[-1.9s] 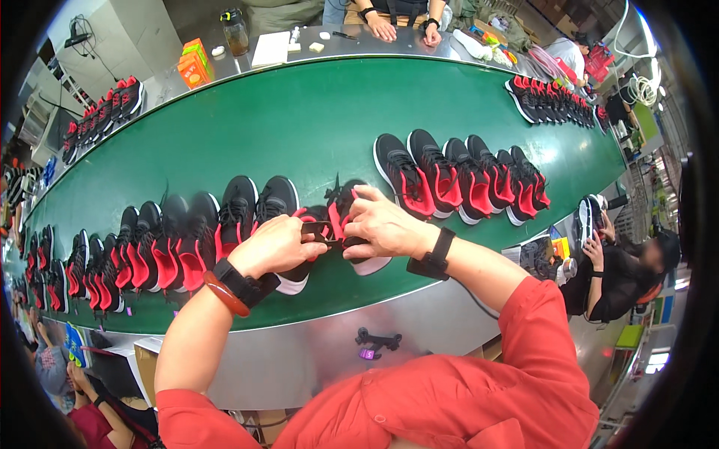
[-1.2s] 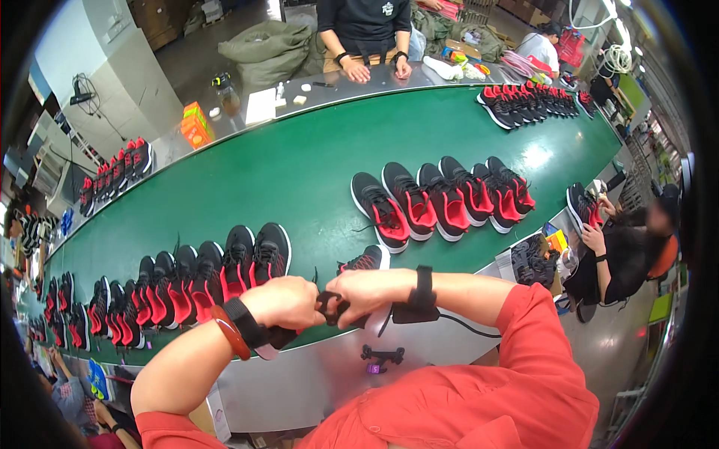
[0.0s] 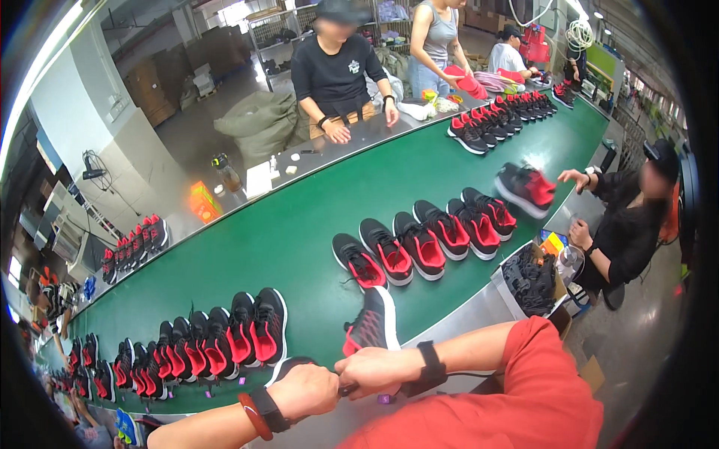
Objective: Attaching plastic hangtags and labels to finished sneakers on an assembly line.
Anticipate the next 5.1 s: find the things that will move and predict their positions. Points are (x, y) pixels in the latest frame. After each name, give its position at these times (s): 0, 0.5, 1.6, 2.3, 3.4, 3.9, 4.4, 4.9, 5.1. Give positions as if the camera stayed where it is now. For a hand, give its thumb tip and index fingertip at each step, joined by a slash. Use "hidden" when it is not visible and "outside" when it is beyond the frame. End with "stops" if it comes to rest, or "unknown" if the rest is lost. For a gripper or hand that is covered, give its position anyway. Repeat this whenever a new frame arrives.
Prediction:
black and red sneaker: (294, 376) (299, 415) (309, 315) (306, 319) (287, 317) (284, 323) (274, 327) stops
black and red sneaker: (374, 322) (369, 325) (434, 299) (434, 299) (434, 299) (448, 303) (419, 293) (331, 291) (328, 294)
black and red sneaker: (358, 264) (358, 264) (358, 264) (338, 303) (309, 302) (309, 307) (303, 312) (304, 311) (299, 315)
black plastic hanger with purple label: (346, 388) (336, 375) (331, 347) (329, 344) (311, 346) stops
left hand: (335, 393)/(318, 395) (337, 390)/(323, 389) (330, 355)/(331, 345) (330, 354)/(333, 342) (310, 354)/(317, 341) (306, 362)/(304, 350) (310, 362)/(314, 351) (321, 348)/(325, 330) (338, 330)/(340, 311)
right hand: (357, 395)/(356, 383) (364, 386)/(357, 378) (402, 311)/(400, 309) (354, 335)/(357, 329) (326, 334)/(322, 329) (473, 336)/(466, 307) (438, 343)/(444, 331) (349, 328)/(347, 313) (417, 365)/(412, 357)

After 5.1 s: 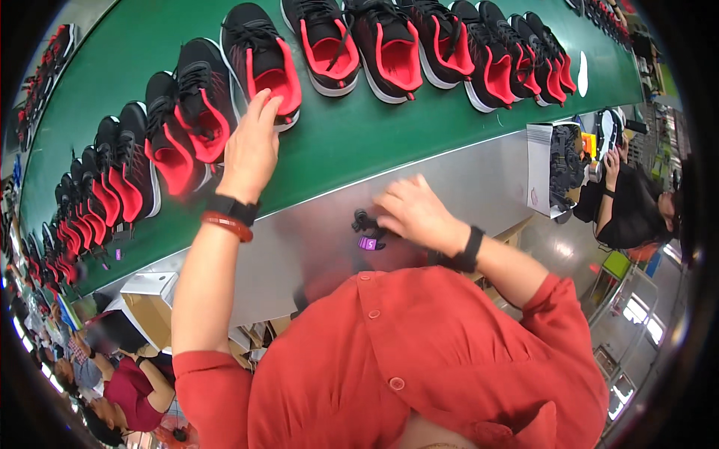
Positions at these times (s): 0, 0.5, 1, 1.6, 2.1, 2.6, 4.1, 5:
black and red sneaker: (261, 65) (278, 73) (269, 77) (274, 76) (262, 80) (259, 85) (258, 66) (258, 66)
black and red sneaker: (321, 39) (321, 39) (321, 39) (321, 39) (317, 34) (304, 39) (311, 53) (311, 53)
black and red sneaker: (384, 45) (384, 45) (384, 45) (384, 45) (384, 45) (384, 45) (388, 48) (367, 56)
black and red sneaker: (438, 36) (438, 36) (438, 36) (438, 36) (438, 36) (438, 36) (438, 36) (423, 36)
black plastic hanger with purple label: hidden (381, 227) (339, 153) (316, 159) (292, 135) (296, 133) stops
black plastic hanger with purple label: hidden hidden hidden hidden hidden hidden (420, 134) (397, 118)
left hand: (269, 132)/(276, 99) (286, 132)/(289, 114) (287, 139)/(288, 128) (289, 146)/(314, 116) (274, 151)/(286, 129) (278, 151)/(289, 131) (390, 111)/(395, 101) (367, 139)/(386, 111)
right hand: (383, 218)/(380, 204) (400, 234)/(399, 221) (345, 177)/(348, 163) (328, 175)/(327, 165) (343, 101)/(338, 85) (326, 112)/(323, 106) (426, 145)/(417, 136) (457, 94)/(449, 81)

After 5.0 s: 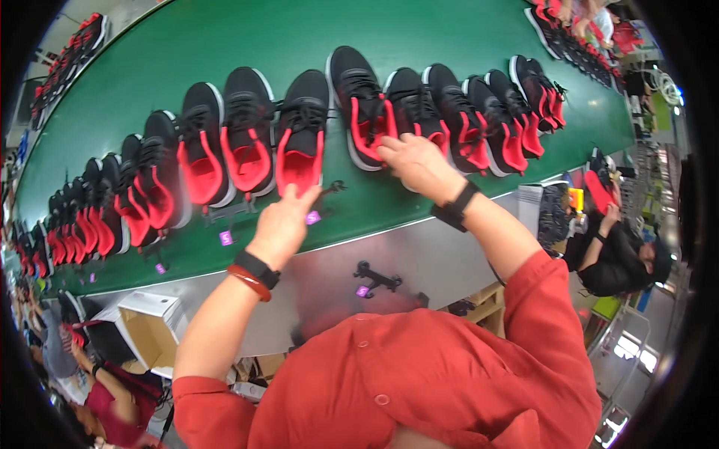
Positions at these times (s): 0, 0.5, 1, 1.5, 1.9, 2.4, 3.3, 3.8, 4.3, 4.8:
black and red sneaker: (361, 107) (353, 126) (352, 119) (359, 124) stops
black and red sneaker: (416, 112) (416, 112) (416, 112) (416, 112) (419, 135) (413, 134) (408, 131) (402, 134) (396, 135) (392, 115)
black and red sneaker: (455, 118) (455, 118) (455, 118) (455, 118) (455, 118) (455, 118) (455, 118) (446, 125) (445, 126) (427, 116)
black plastic hanger with purple label: (322, 199) (324, 200) (324, 200) (336, 206) stops
black plastic hanger with purple label: hidden hidden hidden hidden (398, 271) (424, 210) (431, 215) (428, 199) (428, 197) (428, 193)
left hand: (296, 216)/(317, 188) (297, 212)/(314, 194) (301, 211)/(316, 197) (296, 216)/(317, 185) (399, 194)/(414, 176) (395, 191)/(402, 183) (407, 207)/(431, 193) (397, 210)/(412, 193) (401, 207)/(408, 193) (395, 198)/(414, 178)
right hand: (395, 167)/(387, 154) (362, 197)/(364, 184) (356, 191)/(354, 183) (391, 250)/(388, 229) (401, 278)/(408, 271) (430, 223)/(422, 216) (431, 211)/(438, 231) (459, 182)/(461, 168) (451, 191)/(458, 177) (439, 181)/(441, 162)

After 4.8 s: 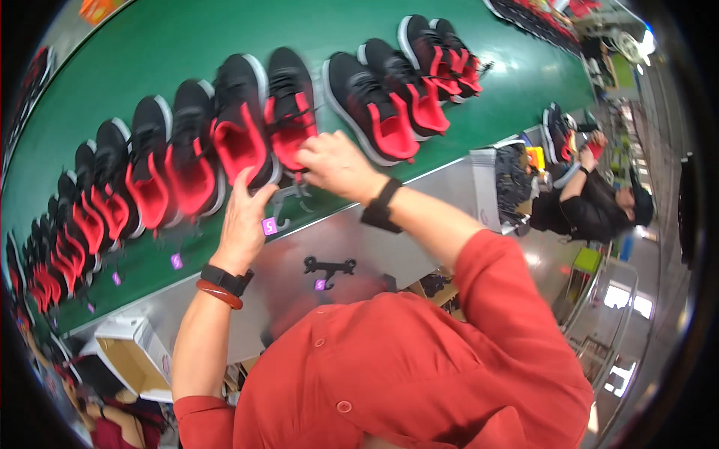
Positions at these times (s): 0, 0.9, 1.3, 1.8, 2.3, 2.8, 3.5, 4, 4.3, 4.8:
black and red sneaker: (370, 108) (364, 111) (351, 115) (335, 106) (327, 108) (324, 110) (324, 103) (332, 93) (319, 99) (319, 99)
black and red sneaker: (404, 90) (404, 90) (404, 90) (404, 90) (381, 103) (378, 99) (372, 99) (358, 100) stops
black plastic hanger with purple label: hidden (401, 189) (371, 197) (351, 192) (363, 171) (359, 171) (361, 168) (353, 174) stops
black plastic hanger with purple label: hidden (373, 248) (373, 248) (373, 248) (373, 248) (373, 248) (373, 248) (384, 235) (426, 183) (431, 115)
left hand: (256, 213)/(272, 186) (375, 171)/(385, 149) (359, 170)/(365, 162) (347, 186)/(355, 168) (336, 181)/(351, 161) (330, 187)/(345, 165) (344, 175)/(355, 158) (341, 147)/(363, 126) (392, 117)/(406, 101) (395, 105)/(398, 102)
right hand: (310, 182)/(304, 161) (401, 202)/(396, 206) (378, 199)/(381, 207) (383, 173)/(382, 168) (400, 160)/(403, 143) (383, 161)/(388, 151) (375, 153)/(385, 142) (372, 253)/(372, 246) (402, 208)/(401, 204) (405, 140)/(398, 144)

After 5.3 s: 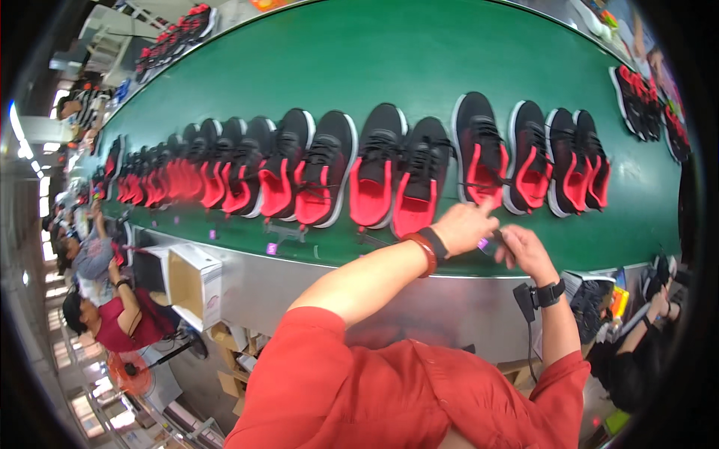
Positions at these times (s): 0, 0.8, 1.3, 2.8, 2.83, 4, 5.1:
black and red sneaker: (480, 152) (471, 151) (480, 152) (524, 255) (524, 255) hidden hidden
black and red sneaker: (528, 157) (521, 155) (523, 163) (551, 259) (551, 259) hidden hidden
black plastic hanger with purple label: (491, 239) (493, 217) (504, 231) hidden hidden hidden hidden
white cardboard shoebox: hidden hidden hidden (477, 390) (478, 395) (451, 334) (297, 388)
left hand: (482, 235)/(486, 224) (457, 219)/(473, 208) (461, 231)/(487, 213) (398, 411)/(415, 417) (397, 411)/(414, 416) (348, 369)/(330, 361) (314, 404)/(315, 403)
right hand: (505, 225)/(504, 236) (504, 222)/(516, 212) (509, 219)/(509, 201) (450, 429)/(453, 433) (451, 434)/(454, 438) (473, 347)/(481, 343) (303, 386)/(298, 384)

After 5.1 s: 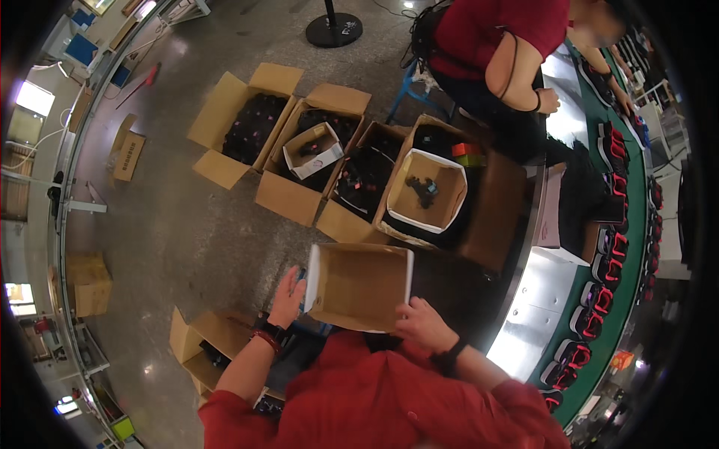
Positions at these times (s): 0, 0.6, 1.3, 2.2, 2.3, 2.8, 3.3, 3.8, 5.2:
white cardboard shoebox: (357, 287) (225, 259) (210, 178) (220, 201) (224, 200) (224, 204) (221, 198) stops
bundle of black plastic hangers: hidden hidden hidden (208, 159) (215, 206) (223, 200) (220, 194) (225, 192) (226, 192)
bundle of black plastic hangers: hidden hidden hidden hidden hidden (251, 159) (256, 154) (217, 143) (214, 204)
bundle of black plastic hangers: hidden hidden hidden (237, 118) (237, 118) (237, 118) (237, 118) (237, 118) (213, 163)
left hand: (309, 287)/(294, 270) (211, 295)/(214, 288) (192, 192)/(188, 193) (198, 209)/(199, 214) (198, 208)/(199, 213) (199, 213)/(201, 217) (199, 206)/(200, 209) stops
right hand: (395, 336)/(400, 330) (176, 238)/(176, 231) (246, 132)/(249, 122) (219, 159)/(222, 144) (229, 158)/(234, 141) (248, 164)/(258, 151) (259, 149)/(263, 147) (221, 139)/(227, 135) (236, 151)/(246, 141)

